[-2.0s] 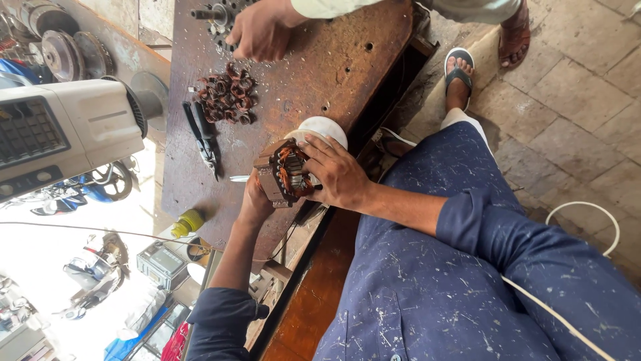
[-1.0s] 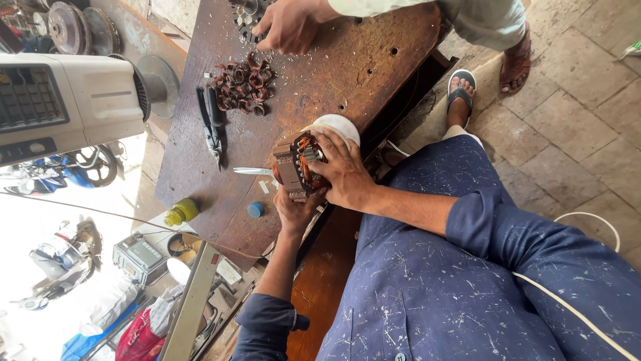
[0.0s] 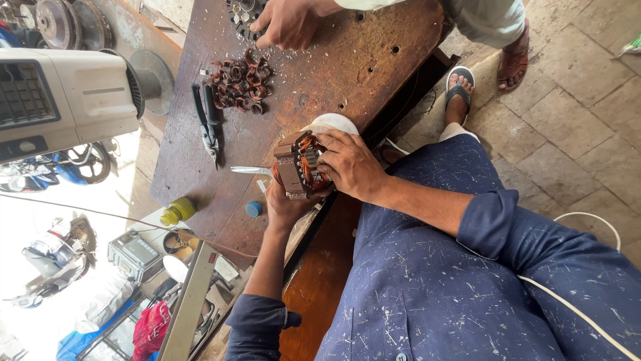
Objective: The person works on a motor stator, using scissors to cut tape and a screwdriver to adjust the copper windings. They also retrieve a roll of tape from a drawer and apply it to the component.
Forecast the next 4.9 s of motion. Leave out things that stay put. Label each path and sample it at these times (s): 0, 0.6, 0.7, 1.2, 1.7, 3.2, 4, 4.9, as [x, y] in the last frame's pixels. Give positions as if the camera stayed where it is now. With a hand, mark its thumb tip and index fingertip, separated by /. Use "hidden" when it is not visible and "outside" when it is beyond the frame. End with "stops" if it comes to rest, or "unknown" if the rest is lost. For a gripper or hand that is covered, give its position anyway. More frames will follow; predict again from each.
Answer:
copper-wound motor stator: [301, 166] [300, 168] [298, 166] [297, 172] [298, 188] stops
pink-handled scissors: [263, 170] [263, 170] [263, 170] [263, 170] [263, 170] [284, 199] [293, 246] [303, 239]
small white insulation paper piece: hidden hidden hidden hidden hidden [301, 226] [264, 228] [268, 227]
left hand: [328, 191]/[301, 166] [323, 192]/[299, 168] [323, 193]/[300, 169] [322, 192]/[303, 168] [294, 215]/[274, 212] [305, 229]/[299, 226] [260, 233]/[257, 223] [265, 234]/[262, 224]
right hand: [320, 171]/[321, 163] [323, 169]/[321, 155] [325, 171]/[322, 158] [332, 179]/[319, 169] [363, 206]/[350, 204] [299, 213]/[298, 184] [313, 276]/[298, 224] [317, 267]/[304, 219]

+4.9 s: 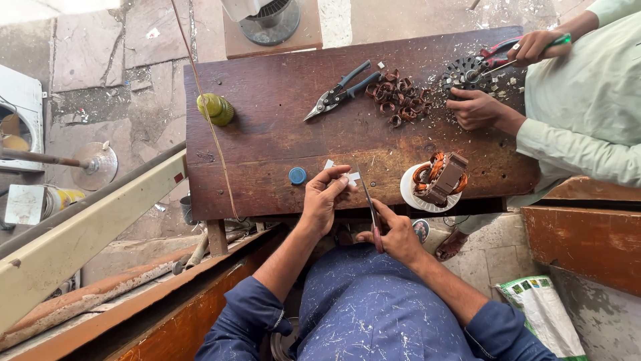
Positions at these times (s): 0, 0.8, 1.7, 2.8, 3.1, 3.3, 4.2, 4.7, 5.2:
copper-wound motor stator: [441, 178] [441, 178] [441, 178] [398, 161] [399, 163] [400, 162] hidden hidden [386, 185]
pink-handled scissors: [372, 211] [368, 201] [343, 153] stops
small white insulation paper piece: [354, 176] [358, 172] [391, 199] hidden hidden hidden hidden hidden hidden
left hand: [345, 179]/[349, 170] [351, 180]/[354, 172] [386, 205]/[388, 192] [394, 194]/[395, 169] [400, 193]/[403, 169] [397, 192]/[402, 168] [446, 161]/[456, 146] [419, 167]/[427, 154] [381, 193]/[387, 183]
right hand: [357, 242]/[368, 199] [354, 236]/[366, 190] [396, 206]/[396, 194] [408, 180]/[407, 173] [405, 179]/[406, 174] [405, 178]/[406, 174] [396, 105]/[413, 105] [413, 93]/[428, 108] [414, 91]/[423, 104]

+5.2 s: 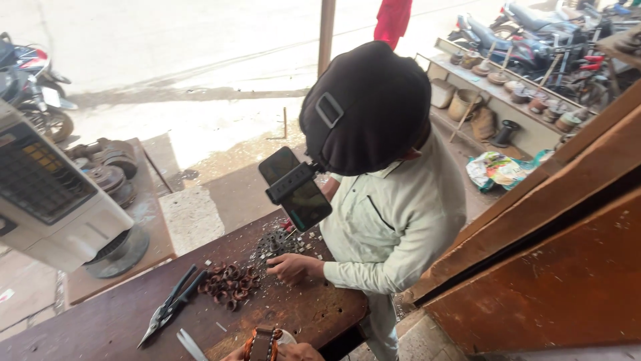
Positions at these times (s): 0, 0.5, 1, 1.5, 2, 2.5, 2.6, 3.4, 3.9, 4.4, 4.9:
copper-wound motor stator: [262, 347] [261, 349] [257, 353] [252, 349] [255, 351] [261, 345] [261, 346] [261, 348] [255, 349] [258, 347] [271, 326]
left hand: [264, 356]/[272, 340] outside/[264, 355] outside outside outside/[256, 344] outside/[265, 352] outside/[268, 356] outside/[266, 354] outside/[259, 357] outside/[254, 349] [269, 308]/[242, 306]
right hand: [258, 256]/[266, 264] outside/[275, 355] outside/[271, 358] outside/[268, 357] outside/[277, 350] [273, 359]/[274, 353] [274, 358]/[274, 352] outside/[275, 359] [269, 359]/[270, 355] [273, 360]/[273, 356] [278, 345]/[278, 329]

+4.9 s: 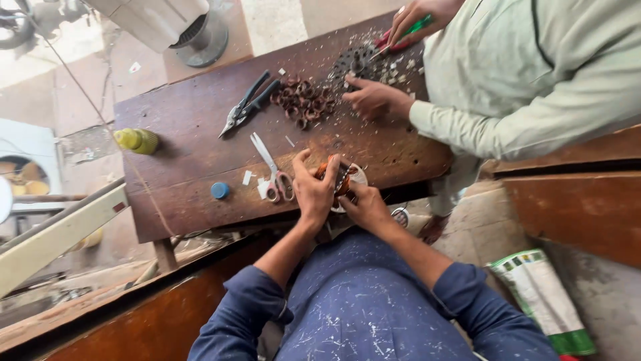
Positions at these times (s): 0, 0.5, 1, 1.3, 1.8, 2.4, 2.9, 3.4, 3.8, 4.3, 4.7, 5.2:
left hand: [335, 161]/[308, 152] [317, 149]/[310, 152] [329, 149]/[313, 152] [328, 151]/[312, 154] [327, 221]/[312, 170] [318, 210]/[336, 175] [324, 209]/[331, 190] [329, 205]/[337, 186] [330, 203]/[337, 187] [333, 207]/[339, 190] [335, 198]/[341, 176] [336, 193]/[340, 172]
right hand: [340, 197]/[341, 182] [335, 190]/[338, 188] [345, 196]/[342, 191] [340, 200]/[344, 193] [346, 200]/[343, 191] [340, 198]/[342, 186] [344, 199]/[347, 194] [346, 191]/[342, 188] [348, 192]/[347, 187] [352, 196]/[350, 186] [348, 192]/[352, 191] [346, 189]/[347, 179]

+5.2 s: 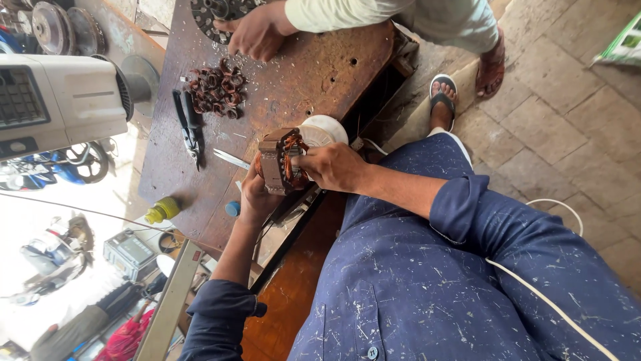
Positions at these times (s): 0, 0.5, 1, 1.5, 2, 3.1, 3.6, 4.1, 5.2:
copper-wound motor stator: [282, 161] [286, 158] [285, 160] [262, 145] [257, 142] [268, 161] [289, 156] [295, 155] [315, 135]
left hand: [296, 182]/[282, 163] [295, 181]/[288, 163] [293, 178]/[287, 164] [274, 166]/[266, 159] [275, 162]/[262, 155] [266, 180]/[260, 156] [277, 155]/[281, 145] [285, 151]/[291, 144] [295, 138]/[299, 141]
right hand: [303, 170]/[295, 163] [308, 171]/[289, 162] [315, 165]/[312, 162] [292, 160]/[283, 152] [292, 157]/[280, 147] [294, 172]/[283, 164] [305, 174]/[291, 165] [305, 174]/[296, 168] [325, 131]/[319, 112]

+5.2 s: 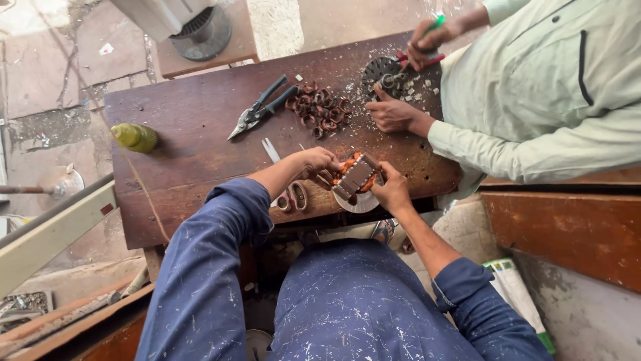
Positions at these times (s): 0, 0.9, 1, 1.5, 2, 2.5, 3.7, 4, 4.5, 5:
copper-wound motor stator: [358, 178] [357, 226] [360, 226] [360, 202] [361, 187] [349, 193] [348, 192] [350, 193] [354, 191] [342, 193]
left hand: [340, 166]/[338, 170] [330, 218]/[319, 220] [341, 216]/[325, 222] [324, 199]/[358, 206] [344, 227]/[357, 231] [344, 226]/[345, 200] [350, 220]/[348, 203] [348, 220]/[347, 204] [350, 215]/[352, 208] [344, 226]/[346, 213]
right hand: [372, 181]/[375, 166] [363, 214]/[370, 193] [360, 217]/[370, 196] [366, 192]/[382, 185] [363, 183]/[383, 175] [361, 221]/[360, 210] [360, 226]/[358, 206] [357, 219]/[354, 202] [361, 210]/[357, 206] [373, 217]/[372, 210]

